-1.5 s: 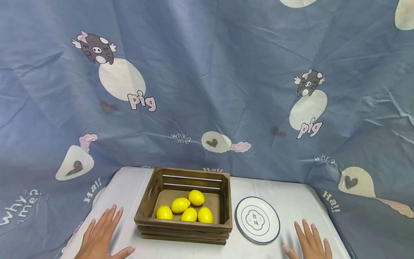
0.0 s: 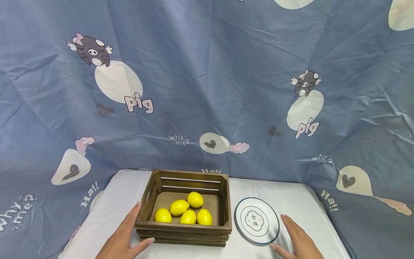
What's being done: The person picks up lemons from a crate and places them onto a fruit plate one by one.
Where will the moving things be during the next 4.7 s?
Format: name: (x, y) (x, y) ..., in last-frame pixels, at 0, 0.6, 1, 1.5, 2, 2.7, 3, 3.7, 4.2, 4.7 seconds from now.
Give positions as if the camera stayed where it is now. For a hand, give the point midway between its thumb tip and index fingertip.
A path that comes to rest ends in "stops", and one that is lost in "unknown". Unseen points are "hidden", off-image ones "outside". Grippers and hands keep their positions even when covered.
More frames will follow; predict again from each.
right hand: (272, 230) (259, 216) (249, 212) (234, 210) (219, 212) (203, 212) (200, 212) (193, 210) (196, 215) (195, 214)

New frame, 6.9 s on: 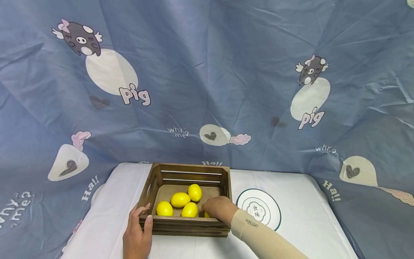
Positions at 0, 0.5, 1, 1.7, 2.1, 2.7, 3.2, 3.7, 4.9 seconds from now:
yellow lemon: (209, 214) (210, 213) (208, 212) (204, 210) (204, 209) (203, 210) (203, 210) (202, 210) (200, 207)
right hand: (204, 214) (205, 211) (204, 209) (199, 210) (199, 209) (196, 212) (198, 211) (197, 211) (194, 209)

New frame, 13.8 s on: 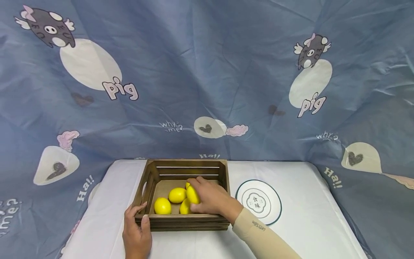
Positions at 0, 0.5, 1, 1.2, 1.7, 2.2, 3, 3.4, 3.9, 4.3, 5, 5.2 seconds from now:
yellow lemon: (193, 194) (202, 189) (214, 189) (221, 191) (246, 191) (260, 192) (259, 200) stops
right hand: (185, 192) (193, 185) (206, 185) (212, 188) (236, 188) (252, 189) (253, 195) stops

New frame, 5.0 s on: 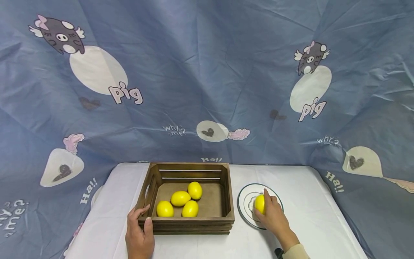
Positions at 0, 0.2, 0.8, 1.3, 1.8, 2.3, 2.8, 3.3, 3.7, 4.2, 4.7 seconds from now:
right hand: (256, 199) (256, 200) (255, 201) (256, 200) (257, 201) (259, 200) (263, 198) (259, 187) (245, 187) (228, 192) (211, 196)

